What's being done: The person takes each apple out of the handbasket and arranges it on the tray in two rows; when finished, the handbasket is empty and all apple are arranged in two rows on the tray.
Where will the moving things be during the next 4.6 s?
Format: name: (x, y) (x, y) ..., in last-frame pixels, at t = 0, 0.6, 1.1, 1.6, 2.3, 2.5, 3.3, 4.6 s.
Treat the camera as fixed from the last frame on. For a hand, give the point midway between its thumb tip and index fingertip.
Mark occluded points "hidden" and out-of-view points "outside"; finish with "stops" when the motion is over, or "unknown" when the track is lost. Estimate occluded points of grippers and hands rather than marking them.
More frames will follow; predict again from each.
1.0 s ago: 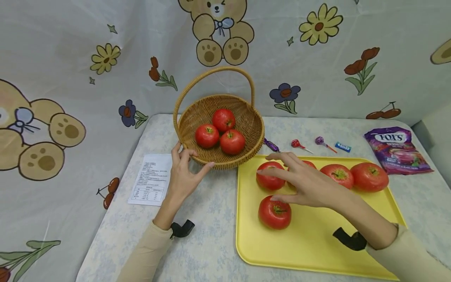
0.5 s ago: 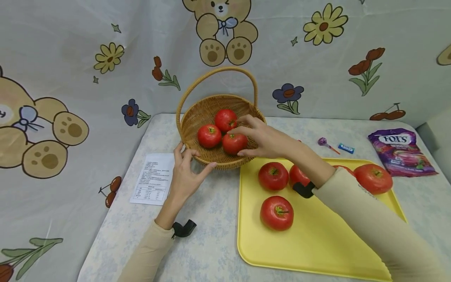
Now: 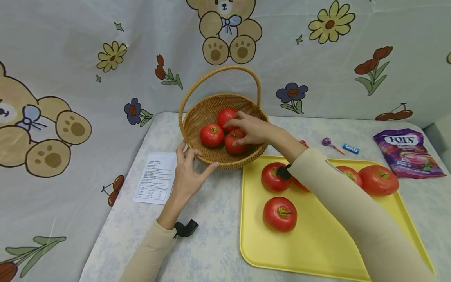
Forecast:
red apple: (236, 142) (235, 142) (234, 140) (243, 137) (290, 148) (302, 161) (324, 204) (320, 215)
right hand: (232, 137) (233, 146) (232, 143) (242, 141) (291, 157) (304, 171) (327, 214) (318, 224)

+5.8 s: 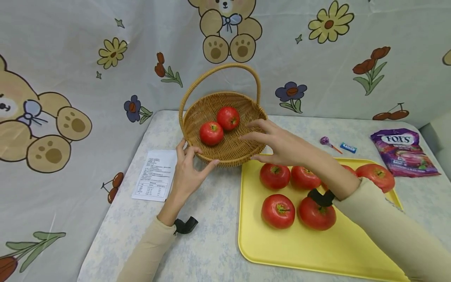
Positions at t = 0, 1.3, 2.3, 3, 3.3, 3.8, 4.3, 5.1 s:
red apple: (211, 133) (211, 134) (212, 135) (241, 127) (254, 130) (297, 149) (333, 172) (358, 209)
right hand: (250, 151) (205, 132) (209, 137) (238, 132) (253, 139) (297, 160) (334, 184) (359, 220)

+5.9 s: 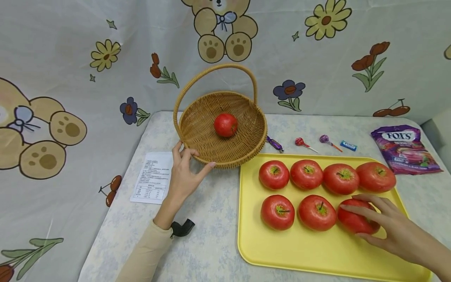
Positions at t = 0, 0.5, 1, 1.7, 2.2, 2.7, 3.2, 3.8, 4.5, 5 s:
red apple: (225, 125) (225, 125) (225, 125) (225, 125) (225, 125) (225, 125) (225, 125) (222, 125) (218, 132) (219, 137)
right hand: (355, 226) (351, 224) (351, 223) (353, 218) (323, 182) (258, 144) (233, 129) (225, 129) (220, 137) (221, 142)

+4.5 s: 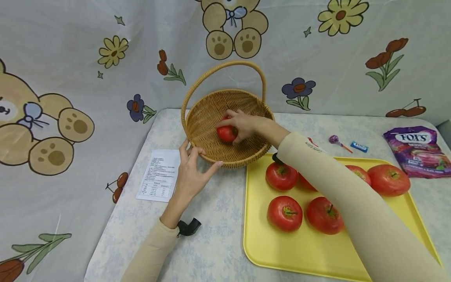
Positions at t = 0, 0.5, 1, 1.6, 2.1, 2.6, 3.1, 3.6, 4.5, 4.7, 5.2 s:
red apple: (228, 131) (228, 136) (229, 135) (237, 129) (263, 134) (297, 143) (344, 166) (393, 188) (418, 221) (416, 223) (414, 225)
right hand: (227, 136) (228, 141) (228, 137) (235, 133) (261, 138) (297, 148) (343, 172) (392, 197) (415, 223) (411, 225) (410, 222)

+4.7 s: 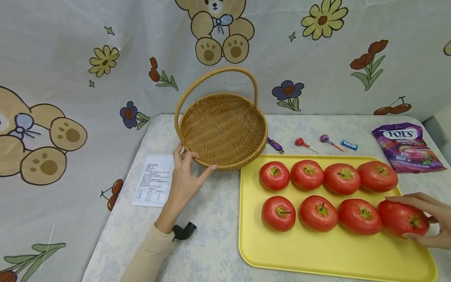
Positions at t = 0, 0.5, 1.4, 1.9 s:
right hand: (399, 220) (398, 218) (399, 211) (399, 210)

